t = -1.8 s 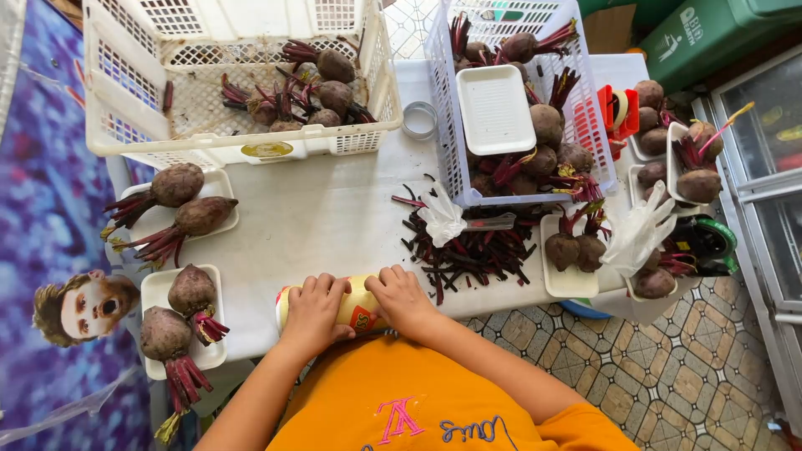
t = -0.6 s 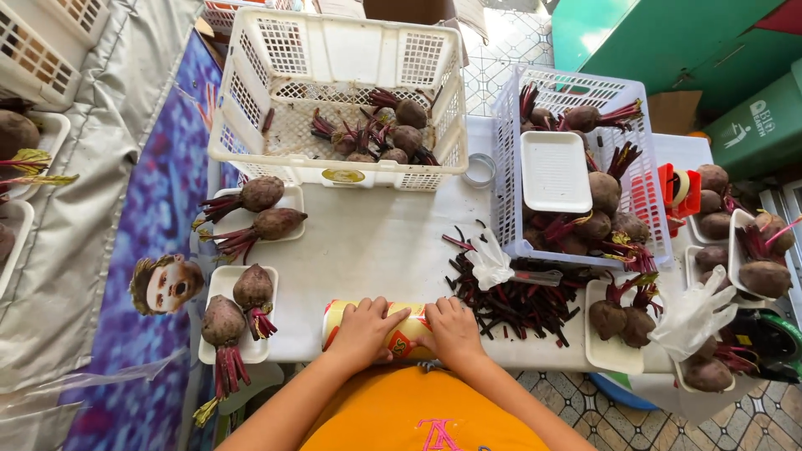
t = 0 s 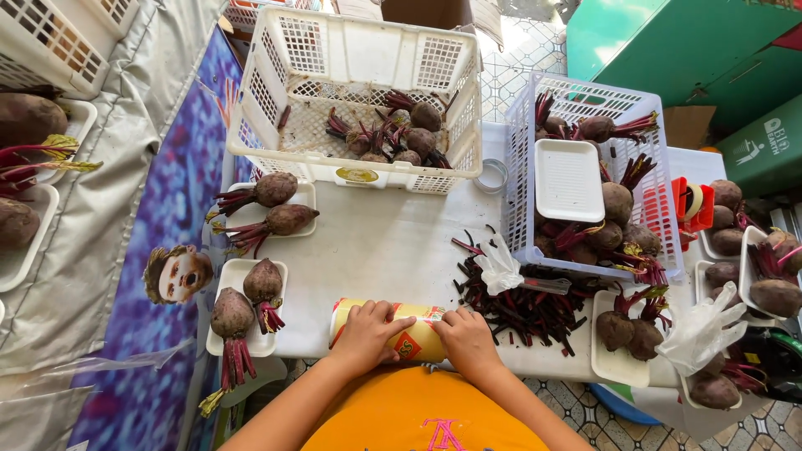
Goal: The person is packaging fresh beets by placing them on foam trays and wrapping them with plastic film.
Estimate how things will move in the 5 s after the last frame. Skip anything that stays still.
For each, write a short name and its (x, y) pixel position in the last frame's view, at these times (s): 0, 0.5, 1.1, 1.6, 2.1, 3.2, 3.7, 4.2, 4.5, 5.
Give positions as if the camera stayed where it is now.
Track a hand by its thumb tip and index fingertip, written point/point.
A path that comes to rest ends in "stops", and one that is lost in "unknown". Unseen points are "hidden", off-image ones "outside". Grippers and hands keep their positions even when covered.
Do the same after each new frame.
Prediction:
yellow roll of plastic film: (391, 331) (390, 330) (392, 328) (389, 325) (392, 329) (396, 335) (397, 338) (401, 339) stops
left hand: (395, 359)/(412, 319) (396, 360)/(412, 320) (420, 333)/(411, 316) (425, 305)/(417, 306) (428, 309)/(421, 311) (396, 339)/(391, 338) (404, 346)/(389, 339) (377, 343)/(379, 339) (380, 340)/(384, 336) (389, 338)/(385, 335)
right hand: (442, 329)/(440, 331) (444, 323)/(444, 326) (433, 320)/(439, 314) (440, 305)/(443, 304) (434, 314)/(436, 313) (435, 316)/(435, 316) (440, 309)/(438, 312) (444, 307)/(441, 311) (442, 305)/(441, 308) (439, 302)/(438, 306)

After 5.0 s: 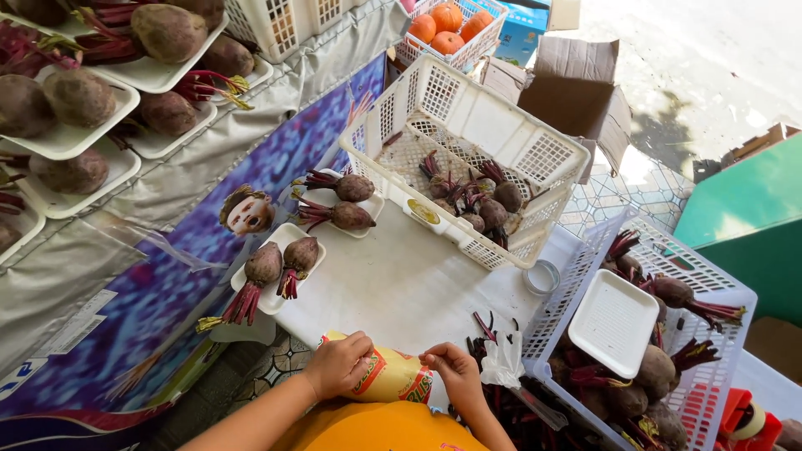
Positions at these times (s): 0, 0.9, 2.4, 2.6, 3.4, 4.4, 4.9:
yellow roll of plastic film: (380, 372) (374, 371) (345, 350) (350, 352) (329, 347) (373, 358) (377, 357)
white foam tray: (278, 267) (278, 267) (271, 264) (268, 263) (270, 267) (400, 278) (397, 277)
large beet with long stems: (263, 263) (263, 263) (259, 260) (251, 257) (257, 258) (389, 265) (392, 269)
small beet with short stems: (301, 254) (301, 254) (290, 249) (282, 247) (287, 253) (417, 269) (420, 272)
left hand: (367, 360)/(366, 356) (391, 375)/(407, 367) (385, 360)/(378, 375) (381, 364)/(384, 376) (378, 365)/(372, 371) (386, 377)/(397, 377) (385, 377)/(401, 372)
right hand: (428, 356)/(425, 359) (423, 360)/(423, 361) (292, 237)/(323, 252) (286, 233)/(317, 250) (303, 239)/(313, 247) (429, 264)/(437, 274) (414, 280)/(396, 257)

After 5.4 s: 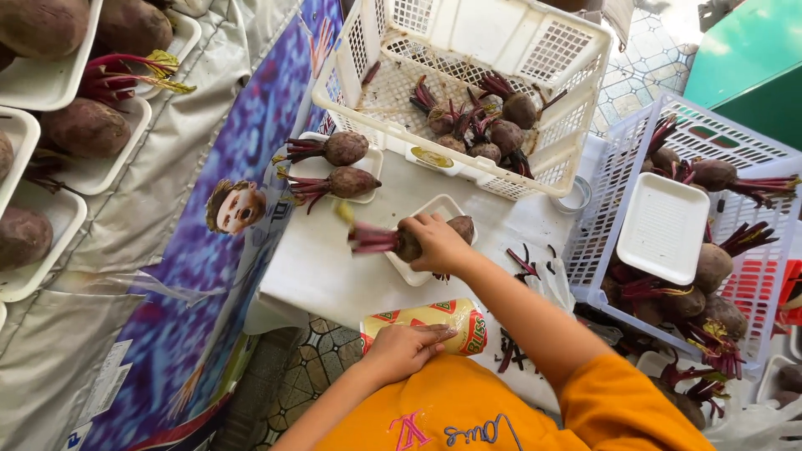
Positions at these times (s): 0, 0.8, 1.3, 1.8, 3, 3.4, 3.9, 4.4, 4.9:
yellow roll of plastic film: (424, 330) (395, 326) (424, 329) (423, 329) (417, 327) (416, 320) (373, 300) (386, 287) (393, 277)
white foam tray: (426, 239) (426, 239) (426, 239) (423, 242) (427, 241) (420, 232) (462, 250) (453, 290) (433, 302)
large beet with long stems: (409, 242) (403, 247) (401, 247) (400, 244) (396, 238) (394, 234) (438, 262) (432, 301) (413, 319)
small beet with short stems: (459, 229) (459, 229) (459, 229) (454, 235) (452, 232) (455, 223) (508, 235) (495, 280) (472, 287)
left hand: (440, 345)/(455, 333) (434, 347)/(431, 352) (439, 346)/(449, 336) (435, 346)/(449, 335) (439, 350)/(452, 339) (419, 336)/(431, 325) (368, 264)/(379, 260) (356, 241)/(371, 230) (392, 229)/(405, 222)
right hand: (411, 263)/(402, 230) (399, 229)/(427, 251) (436, 236)/(438, 228) (465, 222)/(467, 230) (449, 220)/(472, 236) (459, 213)/(451, 212) (513, 225)/(487, 224) (498, 272)/(479, 267) (478, 279)/(459, 273)

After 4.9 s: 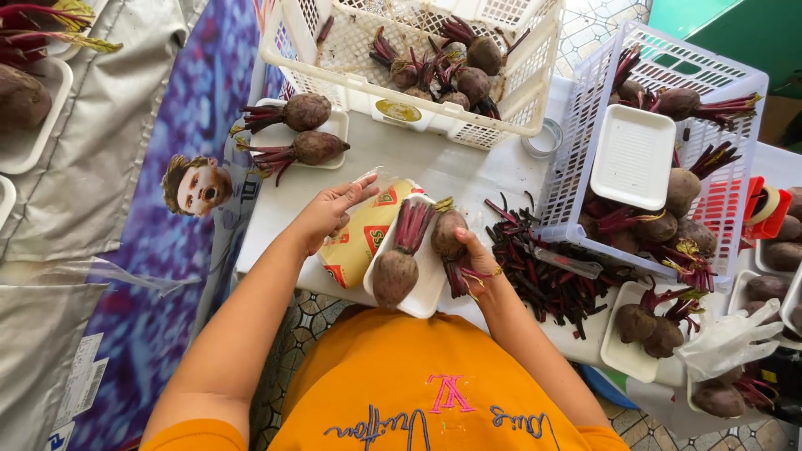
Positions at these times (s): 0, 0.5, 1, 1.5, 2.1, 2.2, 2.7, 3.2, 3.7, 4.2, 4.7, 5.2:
yellow roll of plastic film: (368, 234) (369, 233) (368, 232) (366, 234) (369, 232) (369, 231) (369, 229) (370, 224) (367, 196) (372, 201) (372, 200) (376, 185)
white foam tray: (414, 257) (414, 274) (416, 274) (408, 266) (412, 267) (413, 265) (412, 263) (412, 260) (397, 248) (394, 253) (388, 248) (389, 244)
large beet with long stems: (395, 277) (423, 302) (445, 286) (429, 288) (432, 281) (432, 278) (433, 276) (434, 271) (422, 257) (417, 262) (410, 256) (411, 251)
small beet with short stems: (449, 234) (422, 232) (421, 228) (413, 229) (416, 225) (416, 223) (416, 219) (407, 219) (397, 206) (392, 211) (388, 205) (388, 201)
left hand: (361, 183)/(374, 177) (366, 178)/(380, 173) (381, 180)/(393, 182) (390, 199)/(399, 199) (391, 197)/(403, 198) (390, 197)/(402, 197) (389, 193)/(398, 193) (375, 166)/(390, 166) (379, 152)/(395, 155) (375, 131)/(394, 138) (376, 128)/(395, 135) (366, 90)/(389, 95)
right hand: (456, 228)/(436, 226) (426, 225)/(409, 230) (418, 225)/(413, 231) (405, 216)/(414, 223) (442, 230)/(432, 224) (442, 231)/(434, 225) (443, 234)/(428, 223) (436, 234)/(423, 221) (429, 220)/(414, 209) (425, 224)/(410, 215) (420, 219)/(406, 209) (414, 216)/(403, 203)

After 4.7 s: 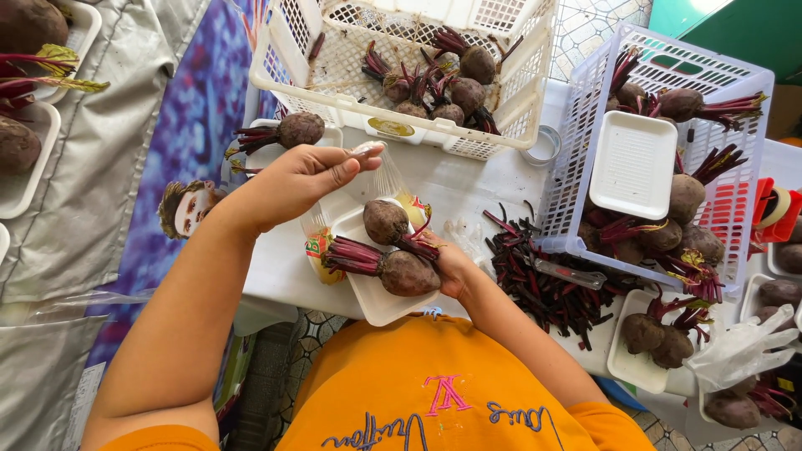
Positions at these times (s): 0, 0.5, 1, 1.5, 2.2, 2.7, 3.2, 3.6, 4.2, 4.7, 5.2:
yellow roll of plastic film: (360, 233) (360, 221) (359, 217) (362, 224) (364, 222) (354, 229) (352, 232) (355, 234) (392, 202) (397, 210) (350, 231)
white foam tray: (386, 266) (386, 262) (384, 258) (387, 262) (377, 252) (374, 245) (374, 243) (376, 250) (377, 254) (382, 259) (378, 248)
large beet with long stems: (409, 273) (409, 269) (408, 265) (409, 268) (415, 262) (390, 250) (387, 242) (400, 260) (379, 256) (387, 256) (384, 245)
small beet with short stems: (385, 222) (384, 219) (383, 215) (385, 218) (378, 208) (378, 204) (378, 205) (379, 205) (384, 209) (387, 213) (379, 203)
left hand: (360, 162)/(381, 165) (346, 128)/(371, 129) (340, 117)/(363, 120) (342, 101)/(362, 105) (421, 264)/(431, 247) (416, 301)/(434, 271) (408, 288)/(430, 259) (385, 259)/(404, 230) (369, 221)/(388, 190) (367, 220)/(388, 192) (413, 323)/(433, 303)
right hand: (418, 235)/(403, 225) (410, 233)/(400, 219) (411, 232)/(403, 218) (411, 232)/(403, 219) (407, 222)/(399, 221) (419, 226)/(404, 227) (410, 238)/(405, 220) (424, 229)/(408, 213) (404, 271)/(409, 214) (423, 273)/(415, 226) (418, 261)/(417, 213)

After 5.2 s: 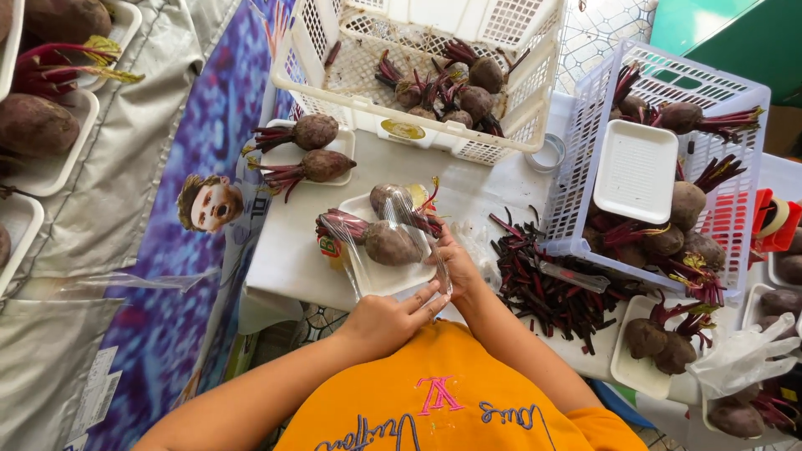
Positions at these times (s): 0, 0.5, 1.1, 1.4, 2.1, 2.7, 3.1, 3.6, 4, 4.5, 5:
yellow roll of plastic film: (363, 225) (332, 240) stops
white foam tray: (388, 246) (384, 234) (383, 239) (379, 239) (379, 239) (380, 239) (380, 240) (379, 240) (379, 241) (386, 234) (376, 229)
large beet with long stems: (393, 243) (387, 231) (383, 229) (381, 229) (380, 229) (381, 230) (380, 230) (379, 230) (380, 229) (387, 226) (376, 223)
small beet with short stems: (391, 202) (386, 193) (382, 192) (379, 192) (379, 192) (382, 193) (381, 194) (381, 194) (381, 194) (389, 190) (381, 188)
left hand: (423, 315)/(444, 296) (400, 287)/(431, 277) (398, 282)/(433, 277) (401, 280)/(431, 276) (395, 279)/(428, 277) (398, 280)/(432, 281) (396, 278)/(433, 280) (393, 278)/(433, 281) (391, 276)/(432, 277) (395, 280)/(424, 273) (392, 274)/(417, 263)
right hand: (427, 259)/(427, 213) (441, 216)/(426, 203) (450, 203)/(425, 198) (448, 205)/(419, 208) (422, 203)/(416, 203) (424, 218)/(418, 209) (420, 224)/(422, 233) (423, 216)/(419, 222) (430, 209)/(427, 211) (453, 217)/(451, 218) (440, 233)/(439, 236)

